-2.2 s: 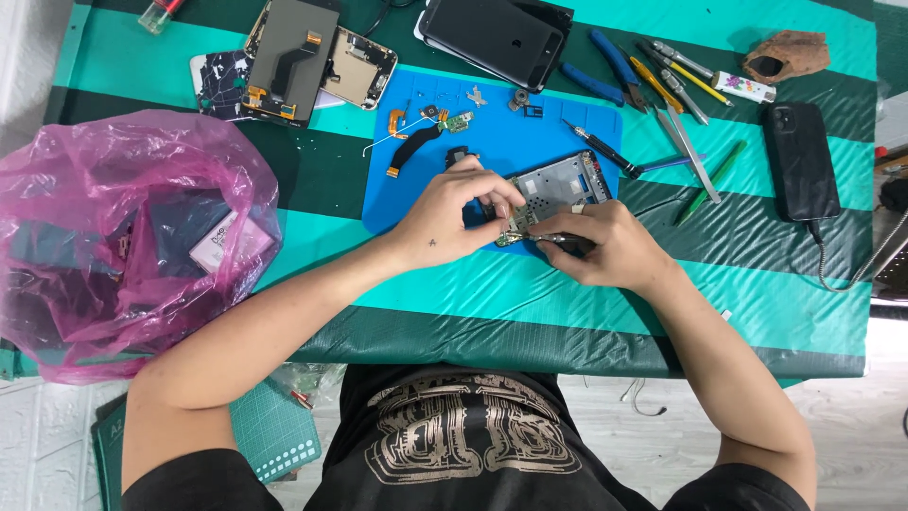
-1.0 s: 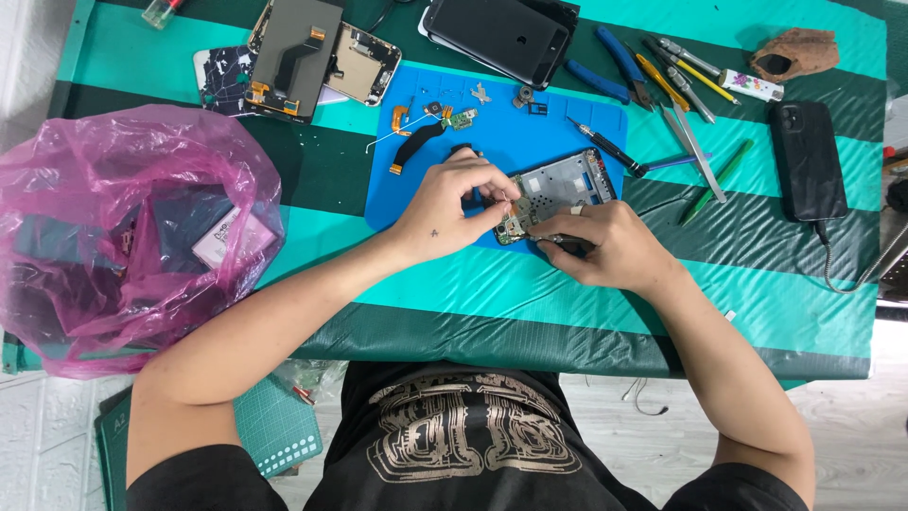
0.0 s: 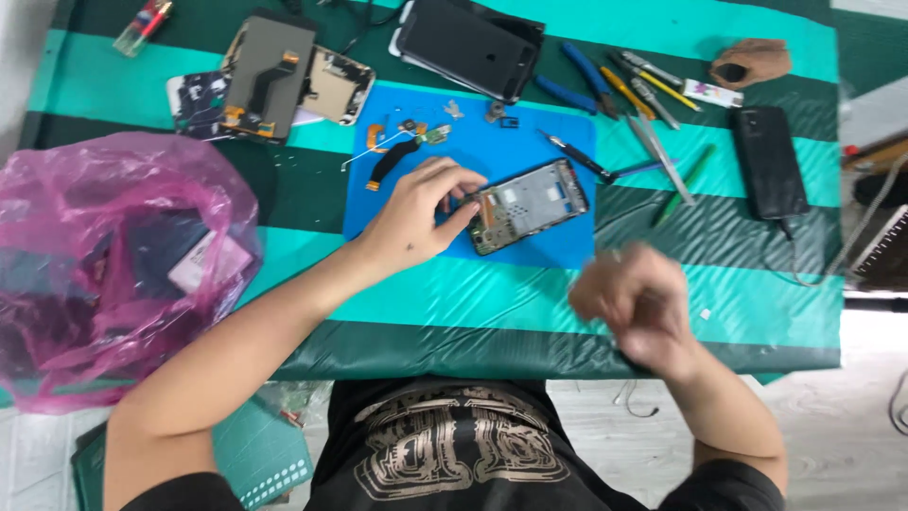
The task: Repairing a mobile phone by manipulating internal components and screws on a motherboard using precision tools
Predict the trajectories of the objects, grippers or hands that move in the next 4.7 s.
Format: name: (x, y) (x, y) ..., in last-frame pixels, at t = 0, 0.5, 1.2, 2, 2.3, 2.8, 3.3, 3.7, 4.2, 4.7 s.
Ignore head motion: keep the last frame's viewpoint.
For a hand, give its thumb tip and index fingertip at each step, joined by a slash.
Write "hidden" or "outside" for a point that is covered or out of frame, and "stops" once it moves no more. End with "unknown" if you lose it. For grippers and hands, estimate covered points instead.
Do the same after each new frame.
opened phone chassis with motherboard: (528, 206) (530, 211) (503, 235) (496, 241) (489, 249) (468, 226) (445, 196) (450, 200) (447, 200) (444, 195)
black precision tweezers: hidden hidden hidden (591, 211) (583, 211) (548, 222) (572, 192) (561, 218) (557, 218) (539, 219)
left hand: (474, 206)/(482, 189) (488, 256)/(498, 173) (442, 241)/(502, 169) (450, 222)/(455, 132) (496, 299)/(465, 170) (461, 267)/(473, 158) (427, 229)/(461, 147) (460, 189)/(479, 192) (474, 185)/(471, 193) (486, 200)/(471, 200)
right hand: (624, 358)/(613, 320) outside outside/(762, 510) (581, 213)/(546, 224) (559, 226)/(528, 229) (524, 241)/(523, 234) (557, 195)/(559, 177) (544, 225)/(537, 215) (543, 223)/(532, 218) (526, 226)/(523, 216)

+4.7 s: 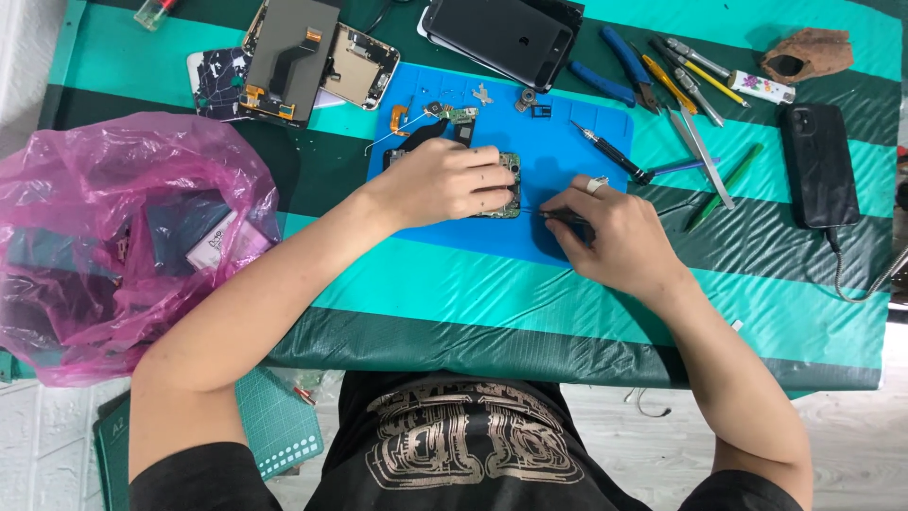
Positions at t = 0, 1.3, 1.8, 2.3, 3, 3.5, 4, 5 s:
left hand: (512, 195)/(496, 194) (510, 189)/(496, 199) (509, 191)/(495, 200) (511, 189)/(497, 200) (515, 195)/(501, 192) (511, 180)/(501, 187) (507, 174)/(492, 184) (509, 191)/(498, 190)

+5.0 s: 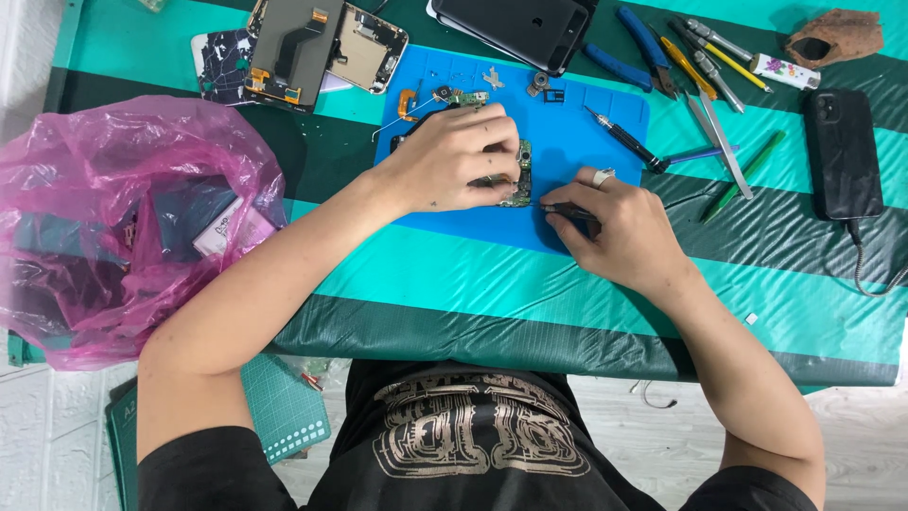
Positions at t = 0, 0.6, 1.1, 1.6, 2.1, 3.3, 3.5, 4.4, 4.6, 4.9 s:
black precision tweezers: (570, 212) (571, 212) (570, 212) (567, 214) (538, 231) (539, 229) (539, 230) (554, 214) stops
right hand: (551, 214)/(549, 206) (552, 216)/(550, 207) (552, 214)/(548, 205) (545, 210)/(541, 198) (527, 200)/(522, 205) (525, 203)/(526, 204) (528, 206)/(526, 207) (526, 201)/(523, 198) (524, 204)/(522, 203) (524, 208)/(521, 205)

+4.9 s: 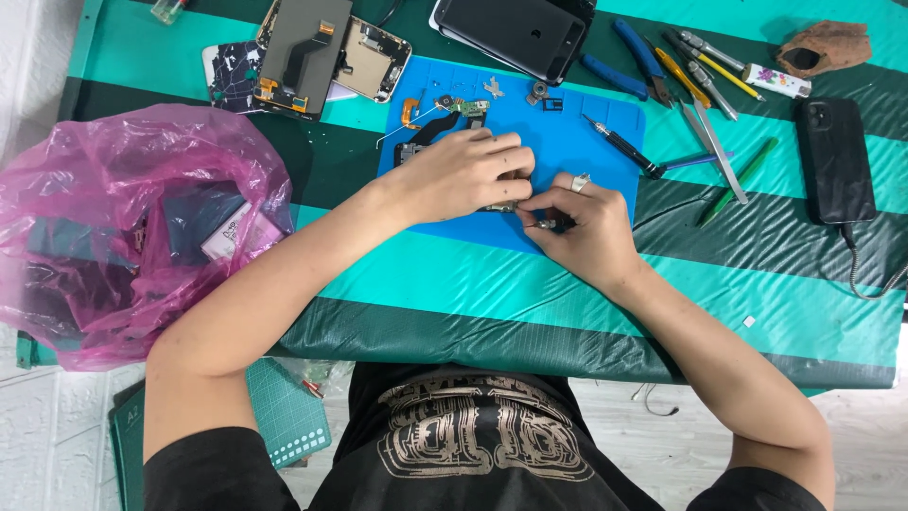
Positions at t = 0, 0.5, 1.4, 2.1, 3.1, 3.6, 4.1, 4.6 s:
left hand: (522, 185)/(515, 189) (522, 178)/(513, 193) (514, 164)/(516, 190) (522, 182)/(509, 188) (515, 166)/(504, 192) (514, 174)/(505, 195) stops
right hand: (525, 213)/(522, 209) (529, 228)/(529, 217) (555, 222)/(548, 210) stops

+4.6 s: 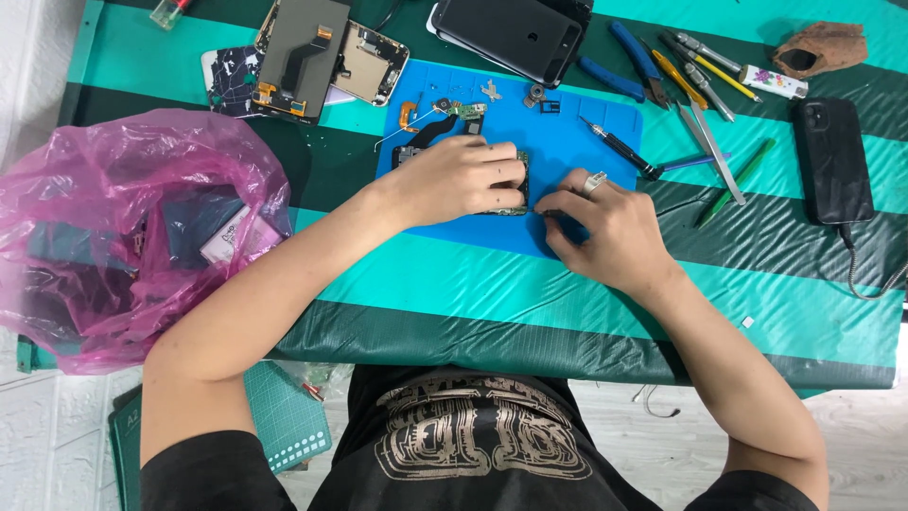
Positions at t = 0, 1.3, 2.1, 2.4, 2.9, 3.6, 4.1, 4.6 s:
left hand: (515, 175)/(503, 196) (517, 181)/(505, 195) (505, 194)/(502, 204) (504, 198)/(499, 206) stops

